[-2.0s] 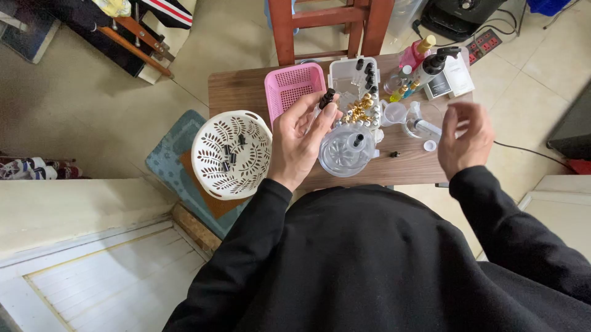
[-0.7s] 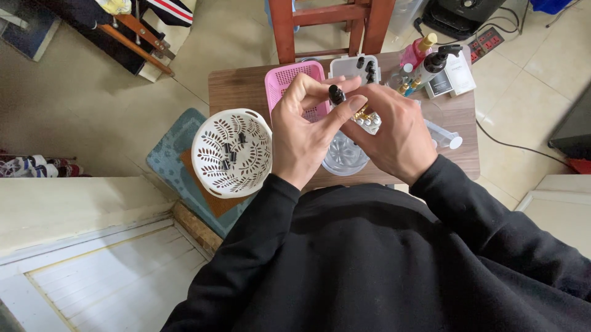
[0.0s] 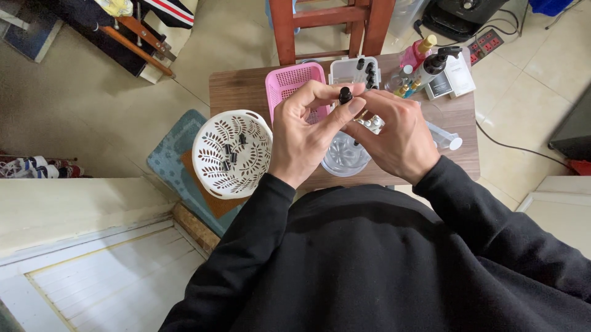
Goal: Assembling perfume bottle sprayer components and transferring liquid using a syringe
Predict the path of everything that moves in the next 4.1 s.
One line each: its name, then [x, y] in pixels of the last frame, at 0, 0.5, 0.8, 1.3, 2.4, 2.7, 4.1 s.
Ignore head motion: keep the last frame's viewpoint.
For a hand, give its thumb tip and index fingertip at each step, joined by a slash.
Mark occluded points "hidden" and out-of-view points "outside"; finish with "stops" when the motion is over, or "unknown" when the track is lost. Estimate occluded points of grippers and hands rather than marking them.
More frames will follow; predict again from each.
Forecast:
right hand: [341, 118]/[344, 106] [336, 120]/[352, 119] stops

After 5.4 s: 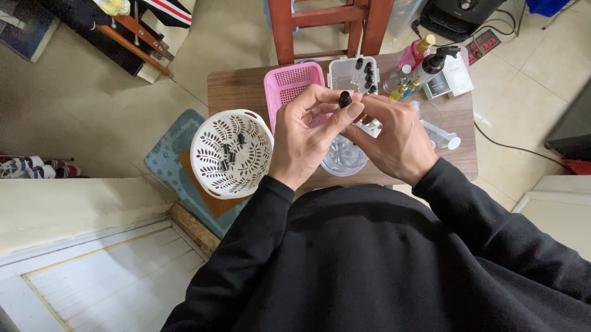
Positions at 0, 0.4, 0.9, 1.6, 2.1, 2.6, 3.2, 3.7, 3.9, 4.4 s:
clear spray bottle with black nozzle: [344, 107] [345, 108] [345, 108] [346, 107] [346, 109] [353, 109] [473, 73] [454, 104] [413, 115] [395, 124]
left hand: [357, 111]/[348, 103] [359, 112]/[348, 102] [359, 113]/[348, 102] [360, 112]/[349, 104] [359, 113]/[351, 102] [356, 122]/[352, 96] [311, 114]/[315, 110] [308, 122]/[314, 147] [316, 115]/[321, 142] [315, 113]/[320, 142]
right hand: [335, 123]/[347, 122] [334, 121]/[348, 121] [335, 121]/[349, 121] [337, 122]/[350, 123] [339, 123]/[352, 124] [342, 126]/[354, 125] [465, 70]/[463, 71] [438, 90]/[438, 93] [394, 109]/[395, 118] [381, 126]/[387, 122]

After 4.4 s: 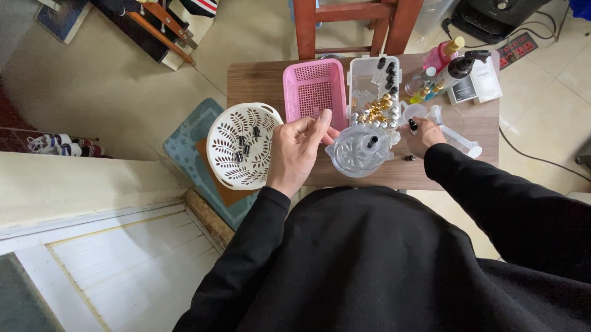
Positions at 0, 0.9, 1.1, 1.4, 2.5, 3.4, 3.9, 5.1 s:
clear spray bottle with black nozzle: [414, 127] [420, 133] [420, 134] [420, 132] [456, 136] [421, 111] [384, 135] [457, 77]
small translucent measuring cup: [414, 113] [421, 116] [422, 117] [421, 115] [443, 112] [386, 82] [356, 102] [328, 109]
left hand: [330, 114]/[333, 143] [335, 113]/[337, 142] [335, 113]/[338, 143] [335, 114]/[337, 142] [340, 116]/[342, 145] [388, 119]/[369, 57] [358, 116]/[347, 61] [352, 111]/[333, 74]
right hand: [399, 128]/[406, 124] [407, 129]/[411, 126] [408, 130]/[411, 126] [409, 128]/[411, 124] [441, 123]/[439, 117] [395, 91]/[389, 93] [351, 122]/[347, 108] [462, 69]/[435, 69]

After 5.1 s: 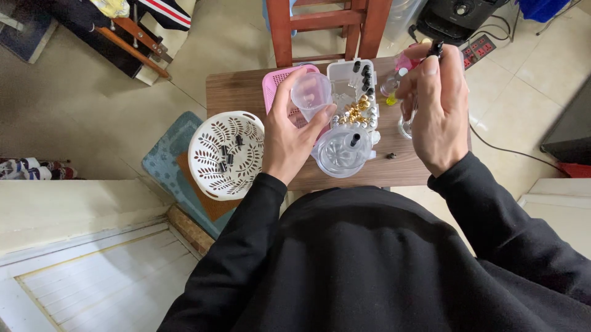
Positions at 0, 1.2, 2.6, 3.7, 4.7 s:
left hand: [333, 107]/[312, 72] [336, 108]/[314, 71] [324, 114]/[300, 78] [322, 112]/[297, 73] [328, 116]/[303, 78]
right hand: [432, 57]/[408, 61] [422, 55]/[410, 36] [447, 30]/outside [440, 36]/outside [442, 38]/[423, 4]

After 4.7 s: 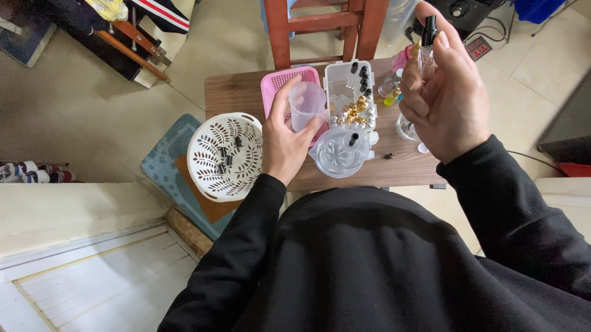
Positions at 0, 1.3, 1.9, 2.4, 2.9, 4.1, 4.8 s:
clear spray bottle with black nozzle: [427, 63] [422, 69] [431, 57] [439, 63] [418, 62] [396, 82] [394, 83]
right hand: [436, 39]/[417, 6] [428, 44]/[410, 13] [440, 36]/[422, 3] [449, 30]/outside [424, 48]/[414, 3] [384, 77]/[382, 31] [384, 77]/[379, 35]

